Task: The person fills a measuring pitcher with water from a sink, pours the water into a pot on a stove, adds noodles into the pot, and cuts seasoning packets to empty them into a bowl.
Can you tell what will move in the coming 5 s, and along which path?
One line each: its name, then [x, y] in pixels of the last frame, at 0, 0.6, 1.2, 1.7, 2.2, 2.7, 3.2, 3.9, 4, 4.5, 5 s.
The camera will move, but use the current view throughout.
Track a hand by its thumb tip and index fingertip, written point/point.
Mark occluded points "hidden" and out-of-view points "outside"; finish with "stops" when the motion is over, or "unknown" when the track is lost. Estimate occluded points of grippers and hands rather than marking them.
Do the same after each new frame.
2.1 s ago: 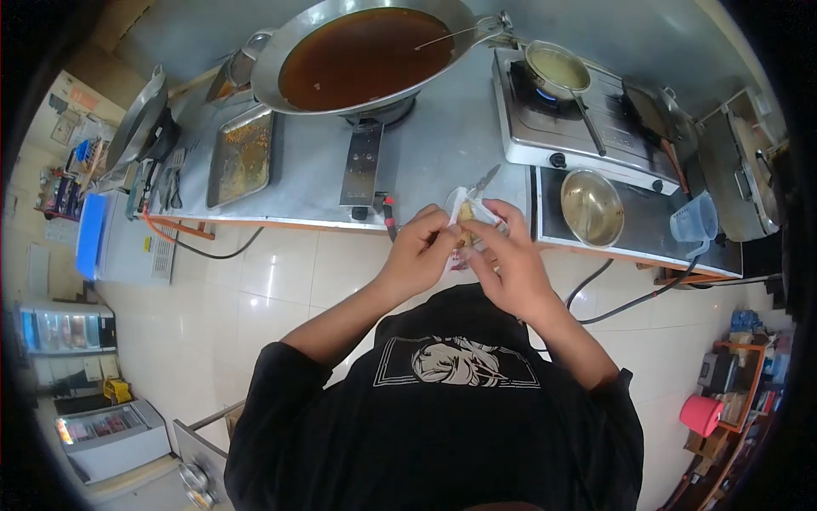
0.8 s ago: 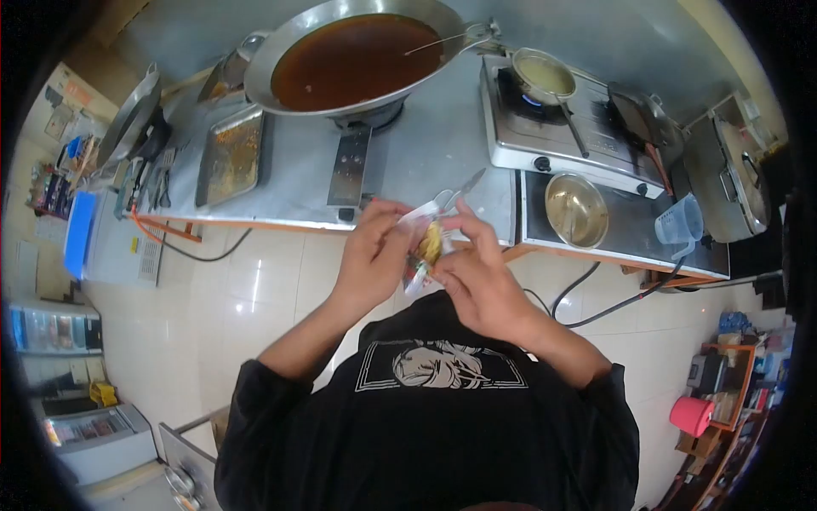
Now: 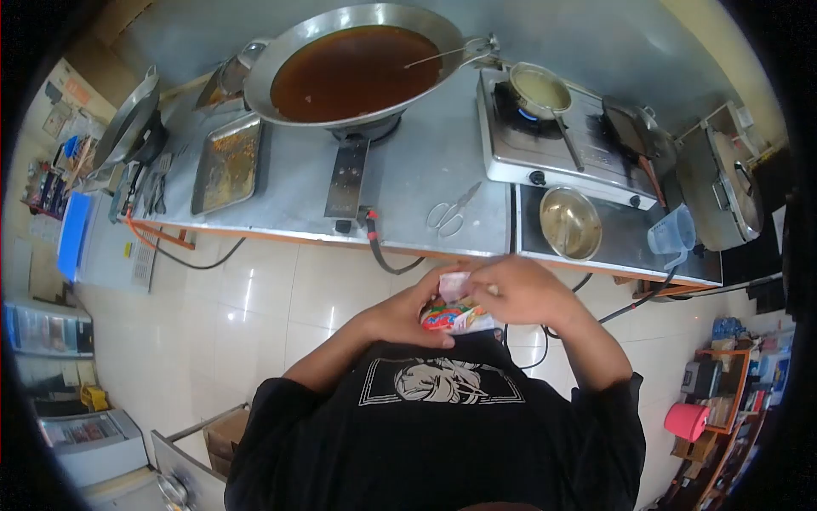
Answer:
instant noodle wrapper: [456, 309] [439, 322] [440, 327] [443, 309] [418, 249] [430, 232] [429, 230] [516, 145] [542, 119] [574, 63] [569, 51]
block of instant noodles: hidden hidden hidden hidden hidden hidden [438, 240] [508, 166] [536, 139] [571, 67] [579, 57]
left hand: [450, 346]/[462, 271] [431, 369]/[460, 296] [421, 378]/[458, 319] [427, 358]/[460, 307] [435, 283]/[416, 245] [441, 266]/[410, 214] [452, 253]/[398, 207] [510, 181]/[477, 119] [530, 158]/[506, 96] [555, 85]/[550, 41] [575, 72]/[559, 79]
right hand: [476, 297]/[473, 295] [474, 307]/[466, 304] [461, 332]/[453, 323] [461, 307]/[456, 305] [500, 220]/[497, 212] [466, 237]/[467, 224] [462, 265]/[469, 251] [523, 177]/[530, 145] [545, 154]/[551, 122] [575, 66]/[569, 69] [578, 63]/[570, 64]

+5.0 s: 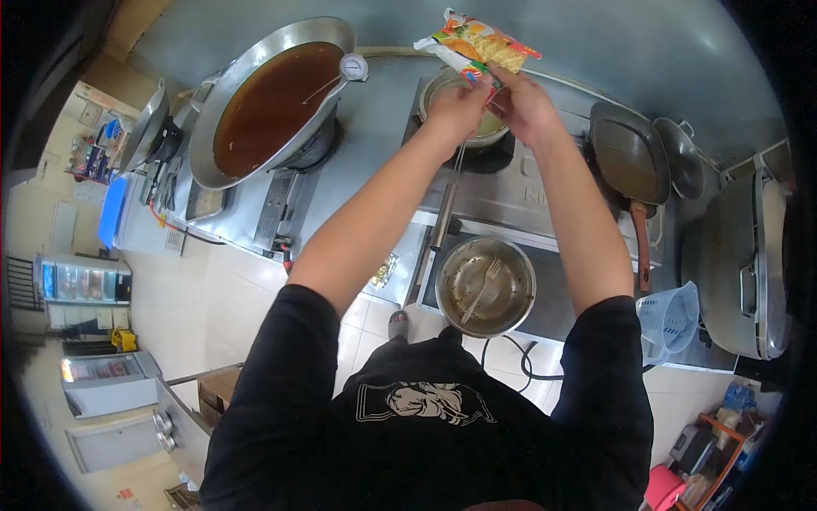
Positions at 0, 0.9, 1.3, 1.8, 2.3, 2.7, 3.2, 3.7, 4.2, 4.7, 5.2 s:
instant noodle wrapper: [472, 50] [442, 47] [454, 44] [473, 64] [473, 67] [530, 82] [583, 309] stops
block of instant noodles: [499, 54] [506, 63] [466, 106] [471, 111] stops
silver foil seasoning sachet: [384, 271] [384, 271] [384, 271] [384, 271] [384, 271] [384, 271] [384, 271] [384, 271] [387, 264] [315, 323] hidden
clear oil and sauce sachet: [370, 263] [370, 263] [370, 263] [370, 263] [370, 263] [370, 263] [370, 263] [347, 263] [327, 263] stops
steel kitchen scissors: [361, 247] [361, 247] [361, 247] [361, 247] [361, 247] [361, 247] [361, 247] [361, 247] [361, 247] [360, 245] [387, 256]
left hand: [485, 82]/[474, 93] [417, 34]/[415, 38] [436, 30]/[428, 32] [478, 49]/[471, 37] [456, 53]/[436, 35] [335, 191]/[332, 178] [372, 287]/[360, 255] [347, 271]/[342, 260] [327, 285]/[307, 250] [304, 314]/[313, 308] [305, 336]/[305, 333]
right hand: [494, 65]/[490, 68] [510, 74]/[508, 75] [478, 106]/[489, 100] [482, 64]/[484, 59] [490, 61]/[490, 65] [543, 97]/[533, 99] [593, 325]/[585, 322] [407, 323]/[413, 317] [375, 278]/[393, 261] [335, 272]/[347, 254] [371, 272]/[392, 251]

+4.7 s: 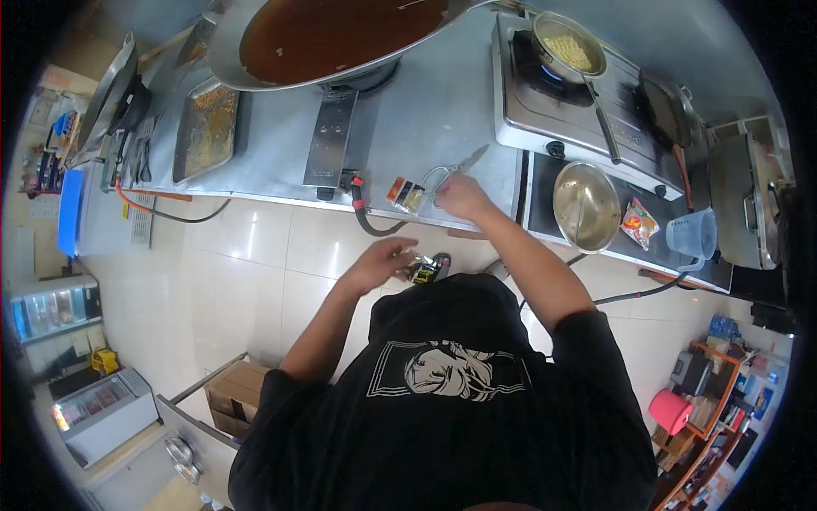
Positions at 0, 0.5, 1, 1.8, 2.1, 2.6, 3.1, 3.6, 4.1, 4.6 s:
silver foil seasoning sachet: [424, 270] hidden hidden [421, 267] [463, 234] [530, 270] [541, 261] [433, 221] [511, 263] [520, 221]
steel kitchen scissors: [454, 172] [478, 185] [512, 247] [555, 253] [566, 263] [563, 217] [541, 214] [567, 222] [525, 199] [521, 187]
left hand: [415, 259]/[419, 250] [410, 289]/[406, 286] [385, 246]/[382, 240] [463, 245]/[464, 241] [481, 234]/[481, 239] [546, 253]/[547, 246] [534, 253]/[527, 250] [441, 226]/[433, 222] [508, 244]/[501, 236] [522, 211]/[518, 199]
right hand: [440, 202]/[445, 182] [476, 201]/[494, 177] [517, 275]/[512, 249] [562, 291]/[548, 266] [580, 288]/[564, 271] [566, 269]/[580, 225] [559, 275]/[572, 231] [562, 267]/[567, 236] [538, 241]/[550, 201] [538, 209]/[548, 186]

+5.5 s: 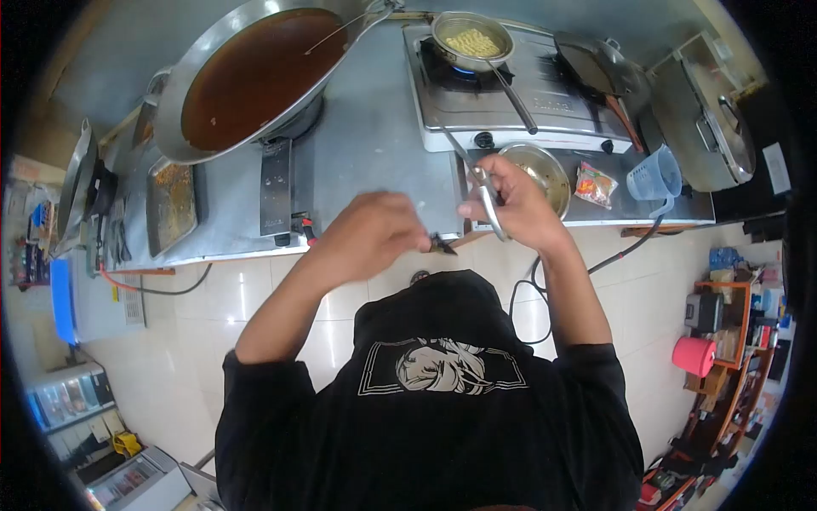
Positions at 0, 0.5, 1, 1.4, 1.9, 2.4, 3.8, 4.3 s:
silver foil seasoning sachet: [440, 244] [375, 228] [442, 222] [444, 219] [411, 169] [400, 168] [420, 192] [405, 220]
steel kitchen scissors: [479, 183] [481, 214] [460, 188] [486, 195] [490, 170] [482, 210] [475, 214] [446, 212]
left hand: [418, 248]/[414, 242] [380, 235]/[375, 234] [438, 209]/[432, 204] [432, 208]/[426, 201] [416, 177]/[425, 169] [407, 173]/[413, 169] [418, 192]/[425, 184] [401, 212]/[410, 211]
right hand: [461, 214]/[468, 185] [468, 243]/[469, 208] [447, 219]/[455, 186] [454, 205]/[468, 177] [460, 206]/[480, 170] [461, 246]/[477, 210] [453, 244]/[472, 210] [427, 226]/[448, 214]

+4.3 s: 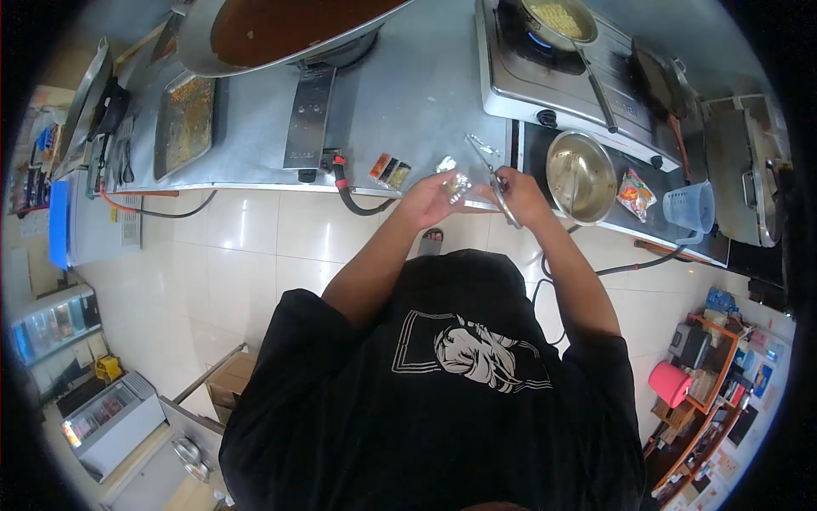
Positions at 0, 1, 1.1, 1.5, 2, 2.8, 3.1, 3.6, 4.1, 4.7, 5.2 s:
instant noodle wrapper: [636, 194] [636, 194] [636, 194] [636, 194] [636, 194] [636, 194] [636, 194] [636, 194] [636, 194] [636, 195] [658, 201]
silver foil seasoning sachet: [453, 180] [558, 172] [571, 170] [584, 177] [593, 183] [589, 192] [595, 187] [593, 193] [600, 199] [667, 225] [670, 213]
steel kitchen scissors: [495, 181] [468, 163] stops
metal fork: [573, 185] [598, 187] [624, 199] [617, 200] hidden hidden hidden hidden [612, 183] stops
left hand: [451, 171]/[460, 172] [567, 179]/[566, 173] [579, 181]/[574, 173] [578, 178]/[574, 173] [576, 181]/[575, 178] [580, 184]/[580, 182] [582, 186]/[580, 184] [584, 192]/[581, 189] [594, 195]/[592, 192] [639, 214]/[621, 189] [653, 215]/[655, 213]
right hand: [477, 193]/[499, 185] [598, 195]/[601, 191] [621, 206]/[623, 202] [616, 210]/[620, 206] [608, 189]/[607, 182] [599, 188]/[596, 186] [604, 193]/[599, 189] [599, 196]/[596, 193] [608, 202]/[608, 200] [667, 234]/[662, 231] [669, 216]/[669, 212]

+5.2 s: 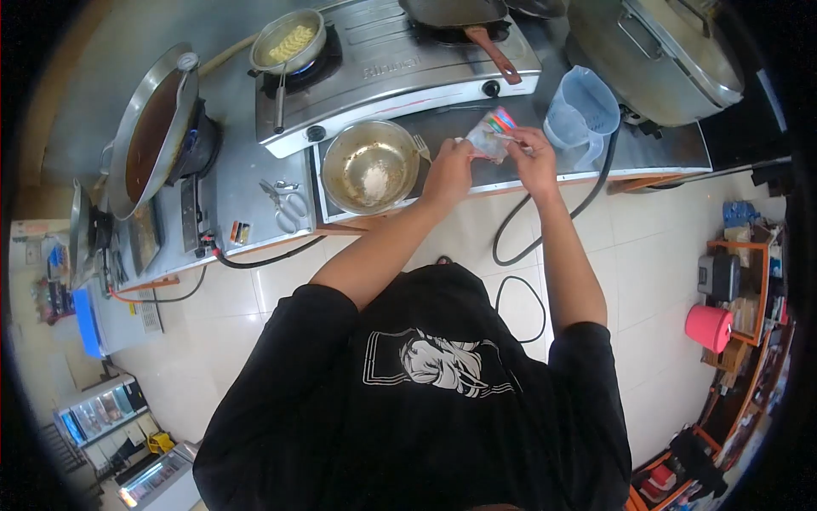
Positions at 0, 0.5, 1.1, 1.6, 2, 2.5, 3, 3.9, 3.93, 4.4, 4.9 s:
instant noodle wrapper: [492, 134] [483, 130] [496, 155] [454, 160] stops
clear oil and sauce sachet: [240, 233] [240, 233] [240, 233] [243, 228] [249, 240] [237, 254] [228, 268] [222, 256] [221, 256] [217, 242] [216, 244]
steel kitchen scissors: [283, 204] [283, 204] [283, 204] [281, 205] [284, 206] [253, 222] [229, 231] [236, 218] [236, 218] [250, 218] [247, 228]
left hand: [468, 156]/[474, 152] [465, 166]/[460, 137] [292, 246]/[291, 242] [247, 235]/[235, 234] [250, 243]/[239, 243] [241, 261]/[241, 260] [238, 280]/[244, 280] [235, 268]/[240, 265] [234, 267]/[239, 264] [221, 255]/[227, 251] [217, 255]/[222, 256]
right hand: [508, 144]/[508, 139] [505, 155]/[500, 137] [506, 140]/[515, 138] [283, 222]/[285, 209] [279, 219]/[279, 202] [234, 249]/[238, 230] [214, 260]/[212, 245] [218, 248]/[215, 233] [218, 248]/[214, 232] [226, 257]/[233, 220] [226, 268]/[226, 229]

